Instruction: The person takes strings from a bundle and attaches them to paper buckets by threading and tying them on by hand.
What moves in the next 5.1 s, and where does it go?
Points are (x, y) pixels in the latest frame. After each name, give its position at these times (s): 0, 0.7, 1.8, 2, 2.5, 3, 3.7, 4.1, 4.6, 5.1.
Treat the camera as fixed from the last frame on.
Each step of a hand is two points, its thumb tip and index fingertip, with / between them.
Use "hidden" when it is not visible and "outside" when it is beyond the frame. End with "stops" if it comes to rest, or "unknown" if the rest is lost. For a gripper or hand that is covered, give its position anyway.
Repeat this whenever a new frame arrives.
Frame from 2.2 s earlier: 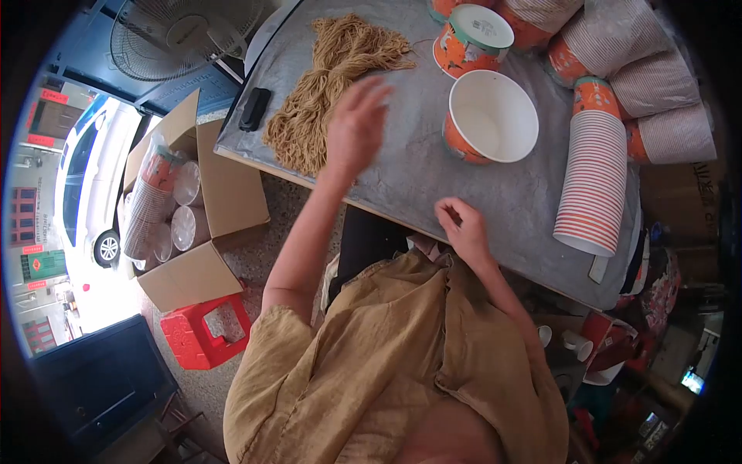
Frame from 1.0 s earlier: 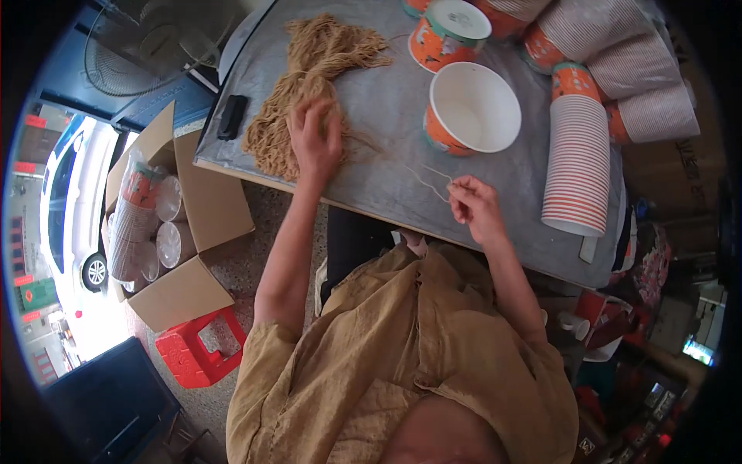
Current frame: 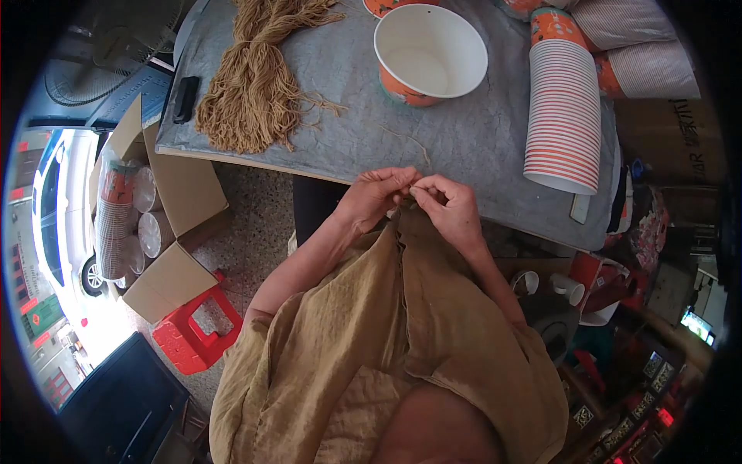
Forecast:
orange paper bucket with white interior: (429, 55) (429, 55) (429, 55) (429, 55) (429, 55) (438, 87) (440, 88) (439, 86) (441, 87) (447, 84)
single tan twine string: (423, 162) (438, 153) (426, 136) (428, 142) (461, 129) (453, 126) (448, 130) (449, 131) (451, 134) (444, 136)
left hand: (406, 170)/(415, 179) (355, 105)/(365, 98) (415, 139)/(420, 138) (416, 140)/(423, 138) (429, 106)/(435, 90) (415, 145)/(427, 141) (417, 146)/(428, 142) (420, 145)/(428, 140) (420, 145)/(429, 140) (421, 142)/(438, 135)
right hand: (416, 190)/(417, 191) (504, 195)/(504, 194) (435, 141)/(427, 134) (433, 153)/(434, 146) (465, 130)/(464, 135) (456, 125)/(454, 130) (453, 134)/(451, 139) (455, 134)/(455, 139) (456, 134)/(457, 140) (451, 138)/(448, 142)

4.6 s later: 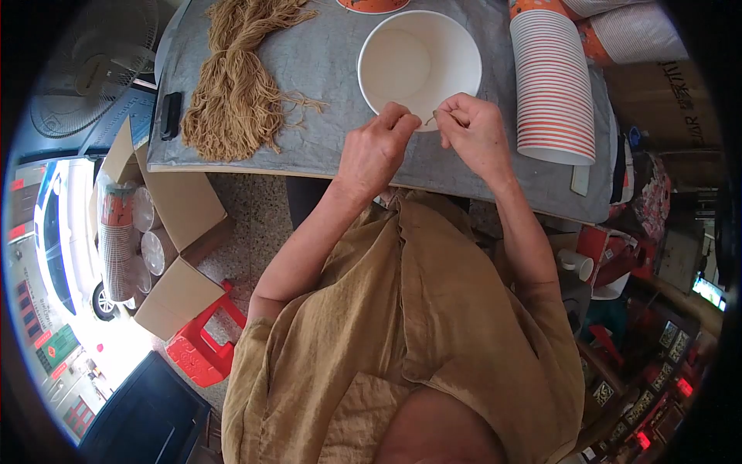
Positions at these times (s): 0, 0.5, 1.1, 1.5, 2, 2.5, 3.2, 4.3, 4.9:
orange paper bucket with white interior: (420, 70) (425, 66) (403, 57) (384, 50) (391, 57) (359, 44) stops
single tan twine string: (435, 115) (428, 118) (443, 107) (429, 113) (422, 109) (440, 130) (451, 120) (439, 115) (440, 107)
left hand: (404, 130)/(413, 124) (405, 127)/(421, 118) (416, 113)/(423, 106) (392, 103)/(398, 95) (399, 114)/(405, 106) (432, 126)/(443, 104) (444, 119)/(437, 131) (432, 98)/(434, 115) (433, 102)/(427, 113)
right hand: (439, 115)/(441, 121) (435, 119)/(433, 124) (439, 117)/(435, 121) (430, 126)/(426, 129) (414, 119)/(412, 125) (445, 144)/(445, 149) (456, 128)/(459, 120) (460, 122)/(460, 121) (458, 105)/(451, 113)

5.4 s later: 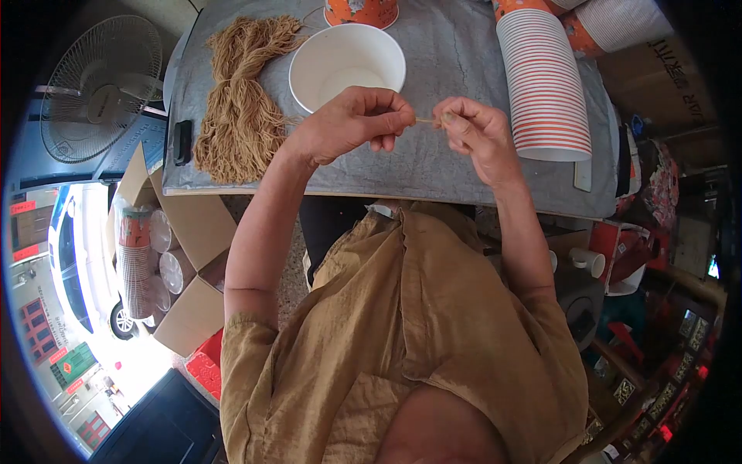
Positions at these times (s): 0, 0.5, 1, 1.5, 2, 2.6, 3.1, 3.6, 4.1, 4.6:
single tan twine string: (425, 121) (423, 121) (421, 121) (419, 107) (412, 111) (412, 111) (406, 115) stops
left hand: (413, 117)/(410, 126) (415, 118)/(410, 128) (411, 115)/(408, 126) (405, 118)/(407, 118) (398, 119)/(399, 118) (401, 124)/(403, 114) (400, 125)/(395, 109) (394, 121)/(390, 116) (395, 117)/(398, 115) (393, 120)/(397, 116)
right hand: (446, 118)/(439, 125) (442, 113)/(432, 131) (438, 122)/(431, 127) (433, 100)/(428, 109) (421, 108)/(416, 109) (421, 100)/(415, 107) (410, 106)/(410, 116) (410, 111)/(407, 120) (407, 124)/(406, 121) (410, 124)/(408, 124)

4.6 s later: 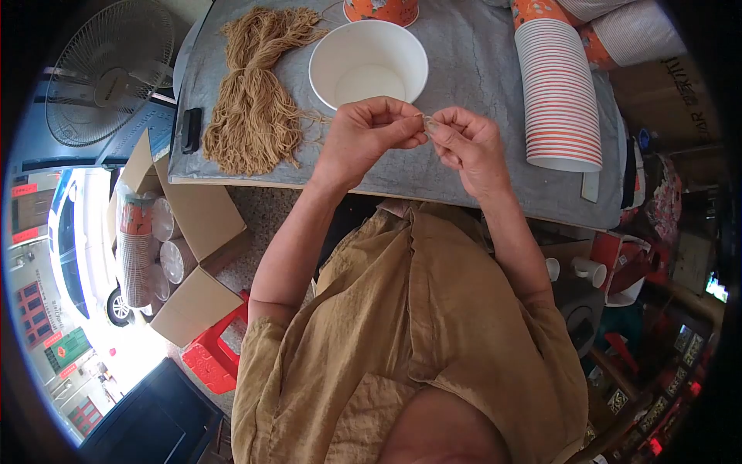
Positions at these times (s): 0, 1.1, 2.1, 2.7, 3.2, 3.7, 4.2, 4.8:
left hand: (417, 120)/(420, 117) (424, 130)/(425, 130) (422, 133)/(420, 131) (422, 129)/(421, 127) (419, 129)/(420, 127) (416, 125)/(420, 108) (418, 127)/(421, 108) (431, 133)/(427, 106)
right hand: (433, 126)/(430, 126) (445, 117)/(441, 128) (435, 134)/(430, 133) (439, 124)/(426, 125) (440, 123)/(434, 125) (446, 116)/(439, 116) (458, 111)/(451, 110) (448, 119)/(444, 113)

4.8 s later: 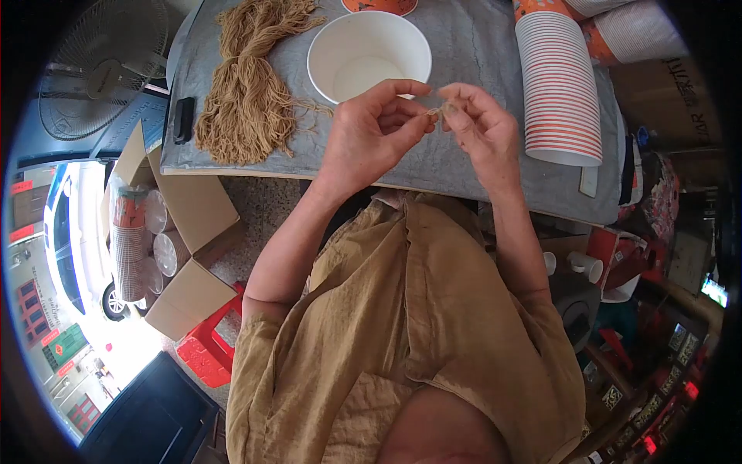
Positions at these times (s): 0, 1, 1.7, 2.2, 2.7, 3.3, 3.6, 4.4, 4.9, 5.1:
orange paper bucket with white interior: (369, 59) (369, 59) (369, 59) (390, 76) (387, 81) (387, 82) (393, 82) (385, 80) stops
single tan twine string: (438, 111) (442, 118) (448, 115) (456, 153) (471, 149) (491, 150) (499, 139) (476, 155) (475, 182) (464, 179)
left hand: (429, 120)/(425, 92) (431, 124)/(431, 101) (438, 132)/(441, 112) (442, 157)/(444, 144) (429, 144)/(433, 135) (415, 138)/(420, 128) (421, 139)/(425, 126) (481, 204)/(485, 183) (405, 205)/(409, 204) (391, 202)/(393, 200)
right hand: (447, 106)/(443, 100) (454, 109)/(446, 114) (471, 121)/(465, 124) (471, 155)/(471, 159) (507, 158)/(501, 161) (570, 181)/(560, 178) (590, 163)/(580, 159) (489, 185)/(477, 180) (510, 170)/(501, 167) (491, 168)/(482, 170)

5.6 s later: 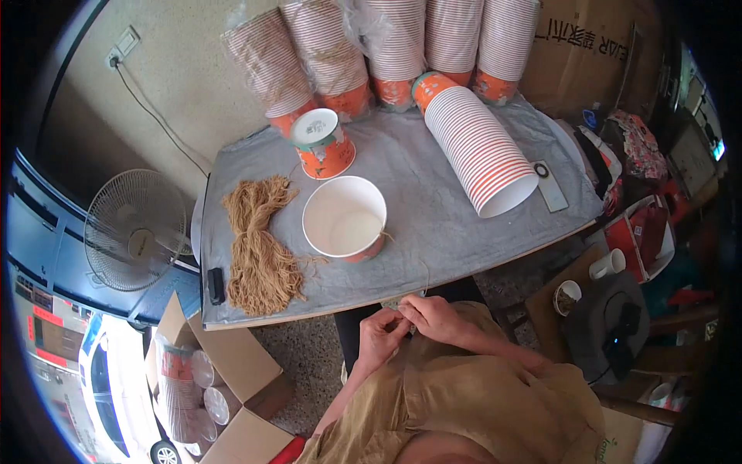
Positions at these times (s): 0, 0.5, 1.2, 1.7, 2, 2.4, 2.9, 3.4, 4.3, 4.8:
orange paper bucket with white interior: (345, 219) (345, 219) (345, 219) (345, 219) (345, 219) (345, 219) (342, 213) (344, 210) (373, 243) (376, 242)
single tan twine string: (422, 284) (395, 293) (409, 279) (416, 278) (417, 278) (414, 272) (412, 260) (379, 221) (355, 255) (355, 256)
left hand: (407, 319)/(406, 317) (382, 306)/(384, 307) (390, 302)/(392, 302) (385, 298)/(399, 310) (394, 295)/(398, 313) (400, 300)/(394, 304) (334, 254)/(325, 240) (325, 251)/(318, 235) (359, 300)/(361, 291) (358, 306)/(360, 292)
right hand: (402, 311)/(405, 305) (406, 302)/(405, 302) (408, 299)/(402, 289) (407, 302)/(406, 298) (407, 303)/(406, 300) (412, 294)/(412, 295) (481, 247)/(476, 239) (443, 230)/(435, 219) (381, 272)/(383, 269) (384, 276)/(387, 275)

